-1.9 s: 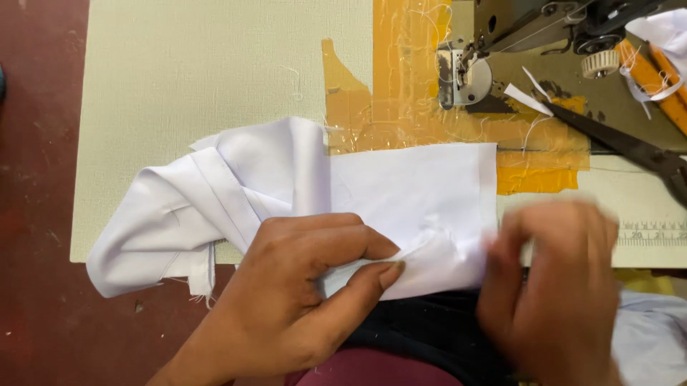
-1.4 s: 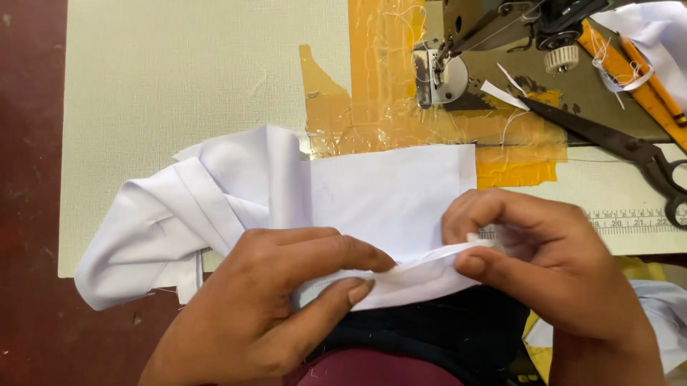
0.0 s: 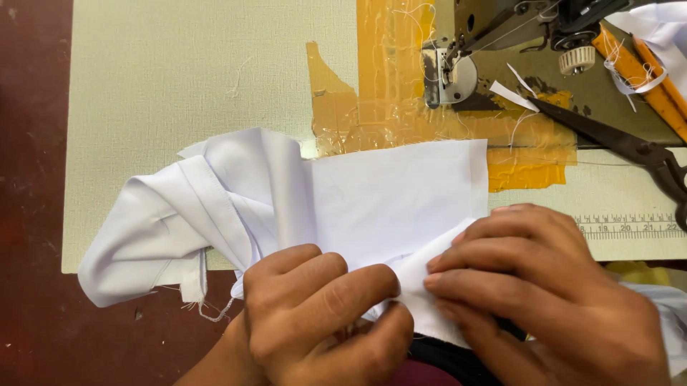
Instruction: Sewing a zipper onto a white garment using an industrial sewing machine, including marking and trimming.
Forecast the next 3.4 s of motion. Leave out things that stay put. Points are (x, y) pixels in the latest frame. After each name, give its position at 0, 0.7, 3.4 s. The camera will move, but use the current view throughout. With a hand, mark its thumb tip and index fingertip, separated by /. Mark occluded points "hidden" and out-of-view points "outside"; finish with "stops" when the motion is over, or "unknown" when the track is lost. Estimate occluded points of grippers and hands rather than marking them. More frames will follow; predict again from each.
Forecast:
white garment: (290, 220) (280, 222) (253, 149)
left hand: (394, 297)/(393, 316) (380, 269)/(384, 292) (101, 202)/(82, 154)
right hand: (439, 302)/(430, 287) (492, 299)/(487, 288) (468, 233)/(433, 202)

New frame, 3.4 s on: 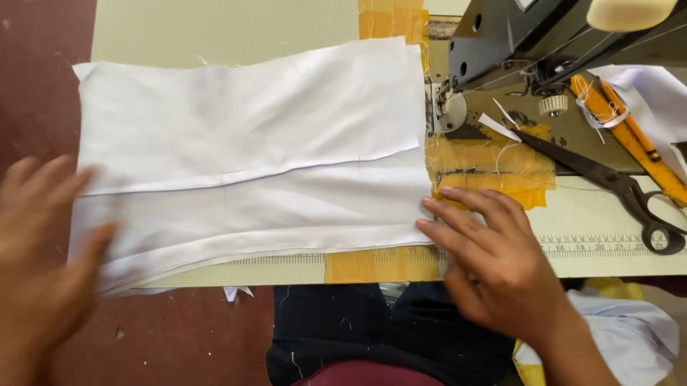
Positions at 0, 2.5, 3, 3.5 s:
white garment: (255, 172) (255, 169) (268, 161) (270, 164)
large black scissors: (610, 179) (582, 267) hidden hidden
left hand: (106, 219)/(90, 173) (384, 223)/(393, 171) (390, 227)/(397, 169) (394, 231)/(401, 169)
right hand: (451, 251)/(420, 223) (654, 302)/(620, 326) unknown

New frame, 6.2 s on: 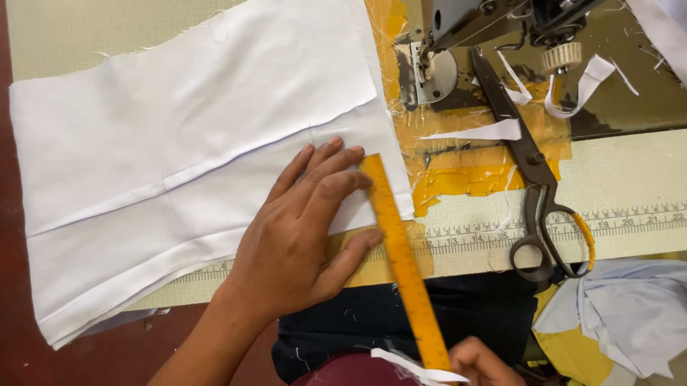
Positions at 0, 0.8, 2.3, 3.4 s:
white garment: (209, 166) (203, 172) (190, 182) (196, 179)
yellow ruler: (406, 263) (384, 263) (378, 275) (358, 278)
orange pencil: hidden (420, 226) (347, 233) (457, 263)
narrow white fabric strip: (419, 369) (419, 261) stops
left hand: (377, 229)/(366, 185) (398, 260)/(375, 173) (390, 258)/(369, 179) (374, 269)/(341, 177)
right hand: (449, 372)/(455, 378) (450, 255)/(445, 222) (405, 258)/(379, 220) (482, 277)/(477, 246)

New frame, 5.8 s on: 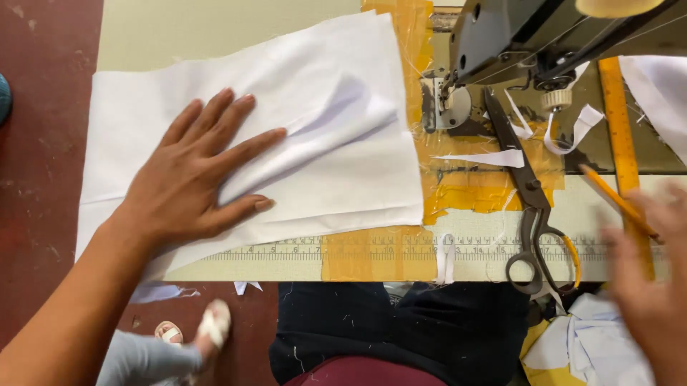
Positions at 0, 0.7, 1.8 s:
white garment: (258, 145) (245, 168) (327, 191)
large black scissors: (528, 188) (590, 114) (621, 141)
yellow ruler: (625, 161) (627, 101) (682, 207)
narrow white fabric strip: (444, 257) (542, 181) (548, 173)
curled white fabric strip: (577, 131) (606, 100) hidden
left hand: (269, 201)/(281, 129) (349, 203)/(340, 131) (431, 107)/(427, 114)

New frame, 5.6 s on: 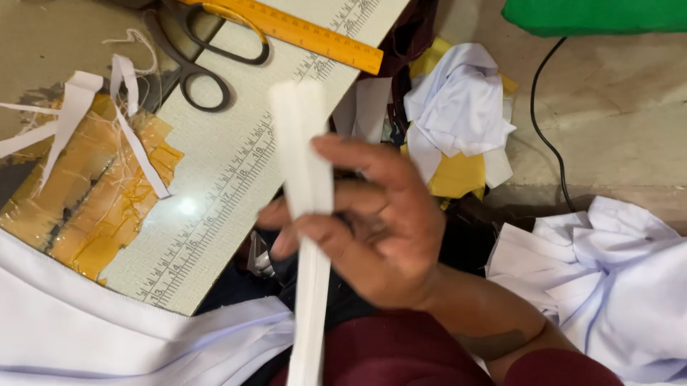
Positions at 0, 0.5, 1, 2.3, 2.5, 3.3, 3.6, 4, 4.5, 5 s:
white garment: (97, 338) (97, 338) (97, 338) (97, 338) (97, 338) (63, 360) (45, 367) (67, 374) (63, 371) (56, 364)
long white zipper: (311, 289) (269, 281) outside outside outside (12, 371) outside outside outside outside
right hand: (307, 220)/(327, 147) (359, 178)/(392, 114) outside/(172, 372) outside (300, 365)/(270, 352) (25, 354)/(2, 320) outside outside outside outside

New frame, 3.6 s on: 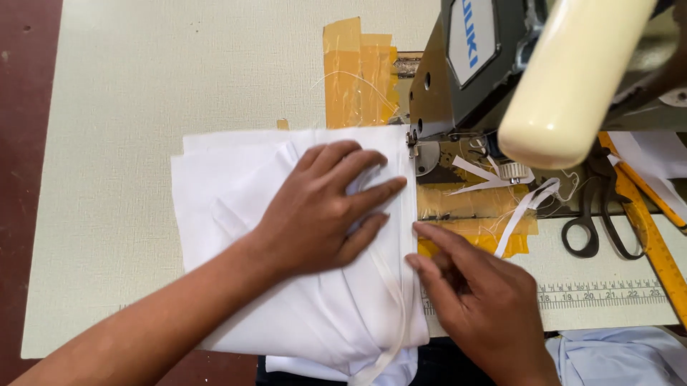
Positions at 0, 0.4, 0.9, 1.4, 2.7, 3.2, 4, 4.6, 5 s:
white garment: (295, 247) (298, 263) (297, 257) (300, 251) (301, 244) (302, 242) (305, 235) stops
long white zipper: (401, 268) (405, 263) (406, 254) (411, 250) (413, 240) (411, 245) (436, 263) (424, 247) (421, 240)
left hand: (385, 216)/(403, 183) (393, 240)/(395, 197) (392, 236)/(399, 193) (396, 219)/(405, 175) (397, 208)/(415, 175) (399, 207)/(419, 173) (453, 318)/(429, 329) (412, 320)/(417, 255) (411, 321)/(416, 261)
right hand: (408, 266)/(413, 226) (405, 250)/(406, 221) (407, 248)/(403, 224) (414, 233)/(410, 205) unknown

